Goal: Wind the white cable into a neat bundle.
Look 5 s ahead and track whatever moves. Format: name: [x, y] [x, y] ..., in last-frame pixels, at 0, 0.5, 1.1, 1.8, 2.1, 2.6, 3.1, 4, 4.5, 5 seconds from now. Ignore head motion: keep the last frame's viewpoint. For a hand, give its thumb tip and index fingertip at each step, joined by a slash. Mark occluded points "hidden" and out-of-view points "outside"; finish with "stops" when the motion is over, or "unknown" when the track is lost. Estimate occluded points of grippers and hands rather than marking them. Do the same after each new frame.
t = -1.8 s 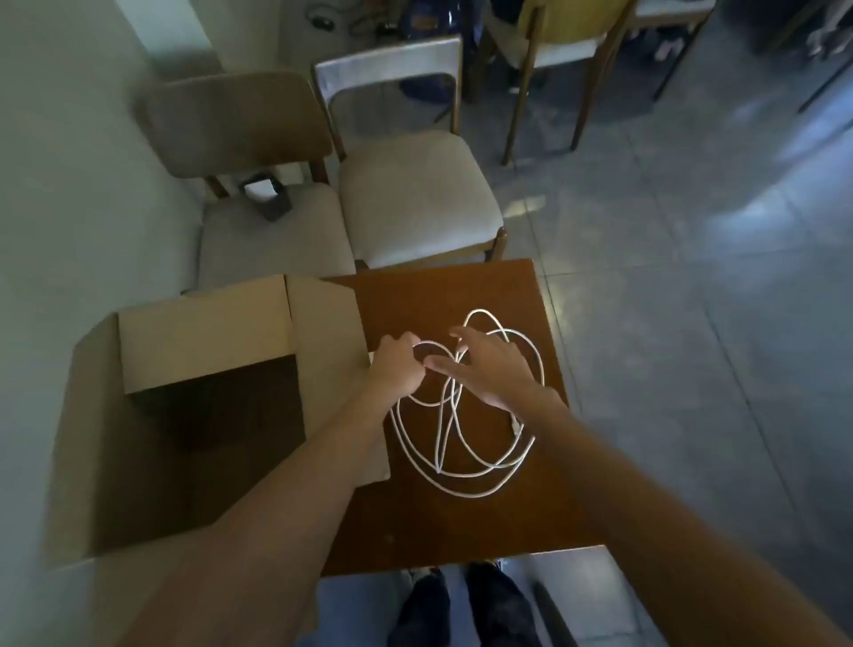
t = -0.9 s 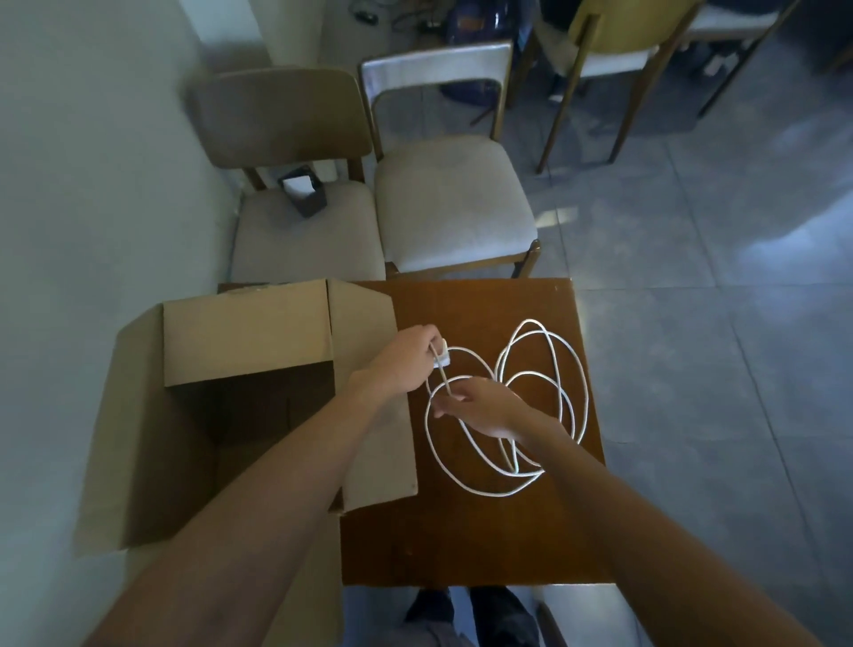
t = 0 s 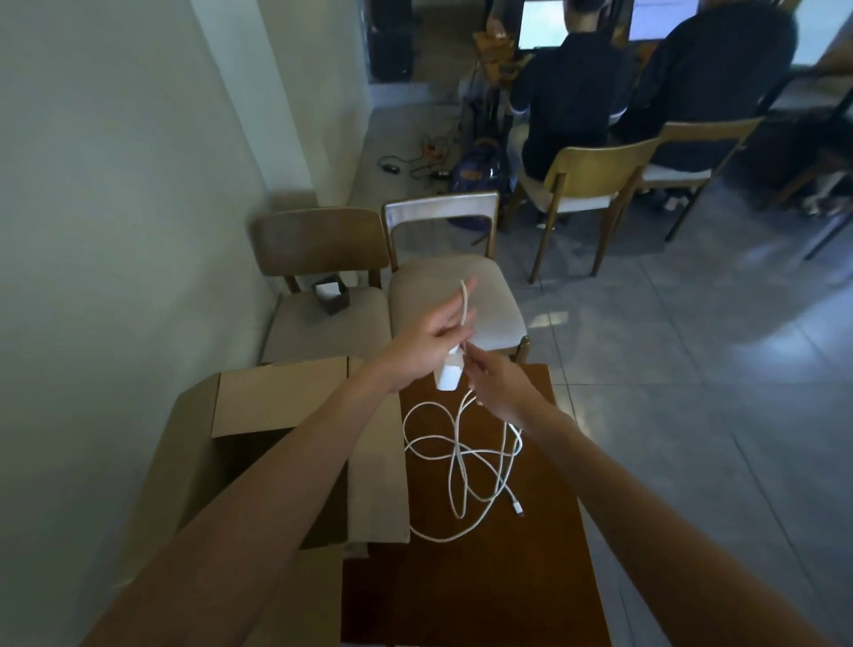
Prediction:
white charging cable with adapter: [460, 427] [468, 409] [499, 413] [478, 386] [483, 371] [498, 399] [496, 354] [472, 346] [504, 384] [479, 325]
left hand: [473, 328]/[473, 276] [483, 307]/[485, 282] [507, 334]/[526, 298] [496, 256]/[504, 213] [508, 259]/[517, 225] [521, 306]/[525, 300] [514, 249]/[539, 206] [488, 276]/[497, 249] [507, 305]/[538, 275] [491, 238]/[504, 199]
right hand: [465, 354]/[455, 344] [473, 341]/[481, 358] [508, 262]/[503, 272] [475, 346]/[468, 323] [497, 331]/[495, 334] [522, 301]/[523, 288] [513, 259]/[491, 262] [496, 308]/[482, 306] [516, 249]/[523, 249] [486, 314]/[464, 308]

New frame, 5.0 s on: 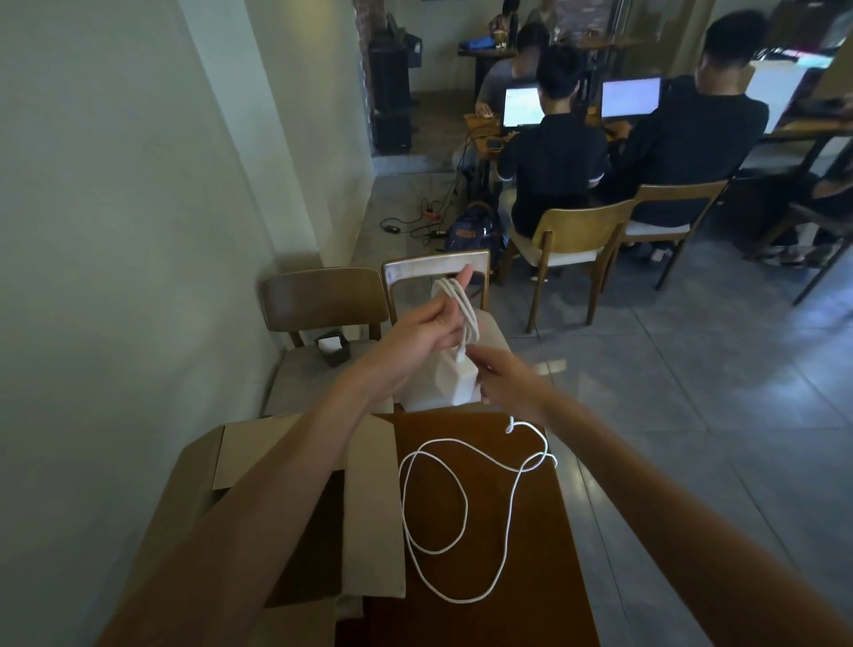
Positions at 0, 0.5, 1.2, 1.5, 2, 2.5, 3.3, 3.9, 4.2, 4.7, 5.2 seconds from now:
white charging cable with adapter: [460, 374] [454, 397] [469, 374] [452, 355] [462, 399] [463, 364] [452, 404] [431, 345] [431, 362] [458, 396] [433, 322]
left hand: [464, 299]/[474, 266] [475, 351]/[485, 344] [477, 323]/[500, 289] [465, 323]/[480, 300] [463, 376]/[481, 363] [461, 346]/[489, 309] [457, 400]/[481, 375] [438, 323]/[446, 284] [440, 348]/[454, 362] [468, 388]/[493, 357] [437, 304]/[448, 261]
right hand: [468, 364]/[449, 358] [480, 342]/[466, 351] [486, 346]/[471, 343] [467, 363]/[459, 353] [469, 319]/[468, 313] [459, 357]/[453, 358] [448, 332]/[442, 325] [443, 364]/[437, 372] [451, 376]/[440, 364] [471, 298]/[470, 295] [450, 338]/[437, 346]

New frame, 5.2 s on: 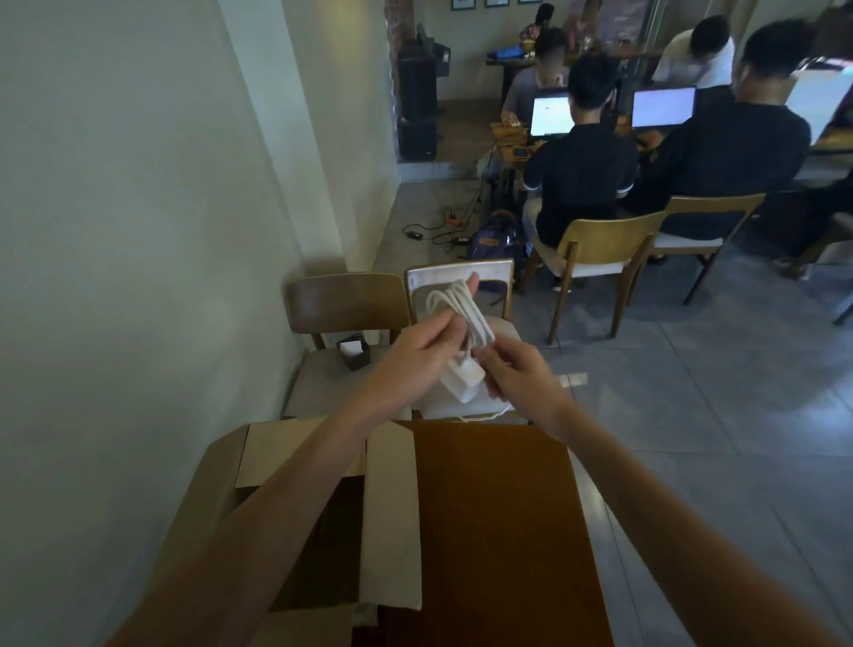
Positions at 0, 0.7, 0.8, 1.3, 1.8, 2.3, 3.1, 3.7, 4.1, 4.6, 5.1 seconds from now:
white charging cable with adapter: [462, 334] [483, 401] [494, 405] [473, 321] [463, 378] [482, 342] [485, 412] [477, 364] [455, 388] [474, 413] [478, 420]
left hand: [469, 316]/[481, 273] [484, 383]/[513, 355] [490, 396]/[523, 377] [478, 305]/[487, 260] [467, 376]/[476, 390] [489, 338]/[510, 296] [478, 409]/[501, 406] [480, 356]/[506, 319] [458, 377]/[476, 363] [493, 440]/[486, 436] [478, 427]/[476, 447]
right hand: [478, 349]/[465, 357] [482, 284]/[504, 320] [485, 289]/[495, 324] [468, 373]/[455, 374] [481, 327]/[492, 356] [482, 351]/[471, 366] [476, 355]/[474, 353] [465, 423]/[452, 413] [479, 419]/[470, 416] [505, 398]/[496, 397] [487, 434]/[458, 381]

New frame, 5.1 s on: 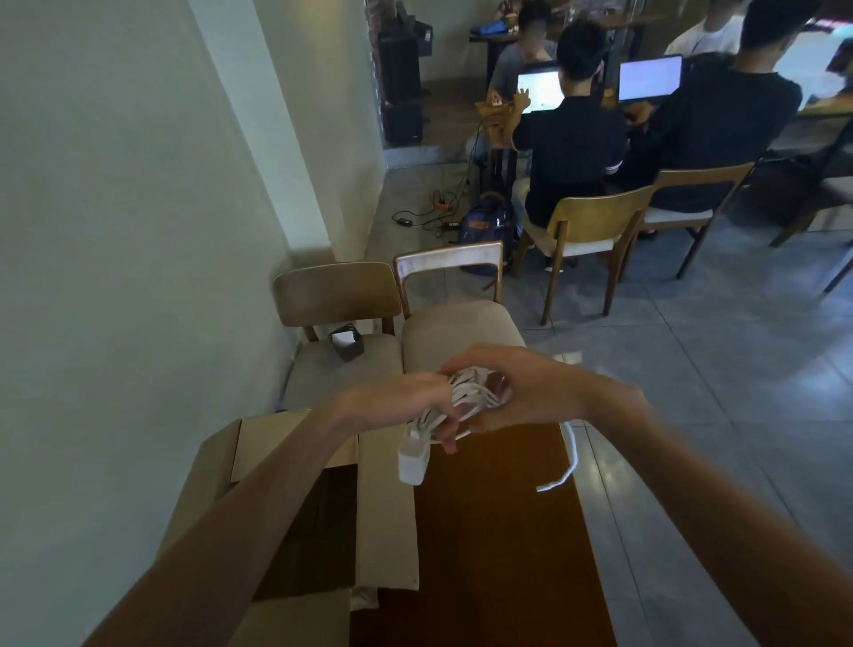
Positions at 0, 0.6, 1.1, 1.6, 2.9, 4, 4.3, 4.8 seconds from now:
white charging cable with adapter: [460, 403] [469, 374] [466, 375] [465, 380] [428, 330] [472, 385] [482, 366] [449, 340]
left hand: [460, 410]/[458, 430] [466, 347]/[473, 354] [459, 346]/[473, 362] [459, 349]/[466, 361] [417, 312]/[424, 333] [449, 321]/[493, 359] [468, 330]/[483, 369] [452, 323]/[462, 325]
right hand: [469, 417]/[439, 366] [496, 332]/[472, 347] [513, 355]/[499, 366] [473, 374]/[451, 363] [450, 391]/[439, 378] [447, 361]/[462, 351] [496, 314]/[488, 313] [452, 397]/[456, 407]

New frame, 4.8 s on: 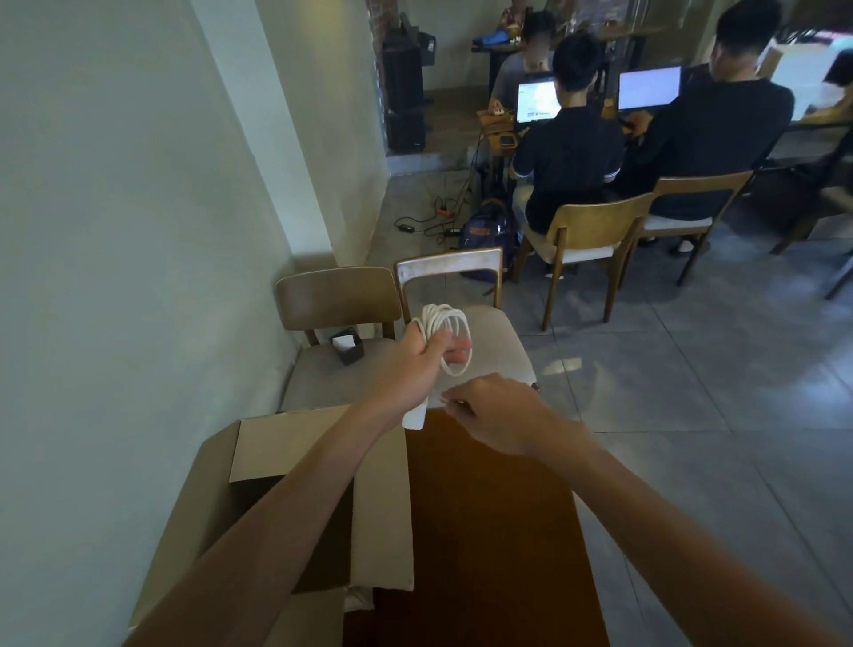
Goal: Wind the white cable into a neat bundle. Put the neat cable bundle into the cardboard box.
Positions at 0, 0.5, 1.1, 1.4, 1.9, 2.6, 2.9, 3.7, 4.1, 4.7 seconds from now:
white charging cable with adapter: [444, 341] [477, 416] [472, 398] [478, 396] [492, 335] [505, 331] [479, 328] [466, 324] [420, 341] [291, 418]
left hand: [447, 325]/[457, 327] [464, 346]/[472, 407] [472, 353]/[479, 373] [476, 349]/[484, 373] [461, 320]/[491, 339] [451, 323]/[458, 316] [447, 310]/[443, 286] [456, 310]/[473, 290] [433, 341]/[429, 314] [285, 407]/[288, 376]
right hand: [447, 397]/[450, 407] [468, 368]/[482, 355] [462, 356]/[458, 369] [470, 354]/[482, 407] [485, 285]/[511, 313] [510, 298]/[498, 315] [492, 300]/[474, 308] [452, 314]/[445, 300] [421, 323]/[400, 319] [291, 422]/[276, 409]

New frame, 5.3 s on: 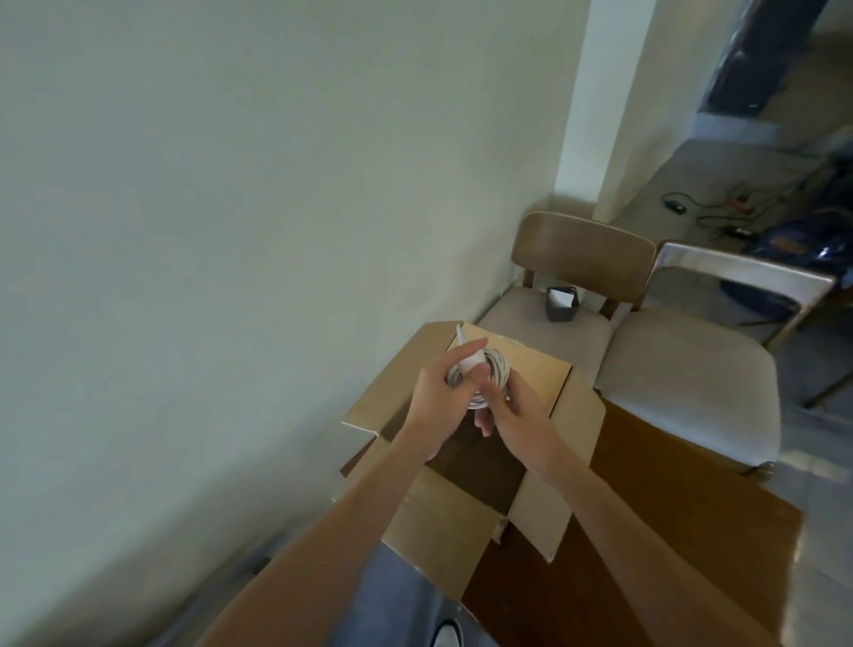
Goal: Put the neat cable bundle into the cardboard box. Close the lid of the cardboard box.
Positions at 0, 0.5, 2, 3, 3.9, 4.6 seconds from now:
white charging cable with adapter: [478, 374] [473, 406] [465, 446] [461, 443] [440, 442] hidden
brown cardboard box: [473, 447] [473, 447] [473, 447] [473, 447] [475, 434] [479, 420]
left hand: [486, 361]/[490, 336] [479, 392]/[482, 377] [460, 446]/[454, 430] [449, 428]/[449, 415] [381, 426]/[377, 407] [414, 402]/[410, 386]
right hand: [479, 377]/[471, 375] [471, 410]/[469, 407] [472, 456]/[475, 435] [461, 451]/[464, 437] [407, 467]/[416, 438] [469, 462]/[477, 436]

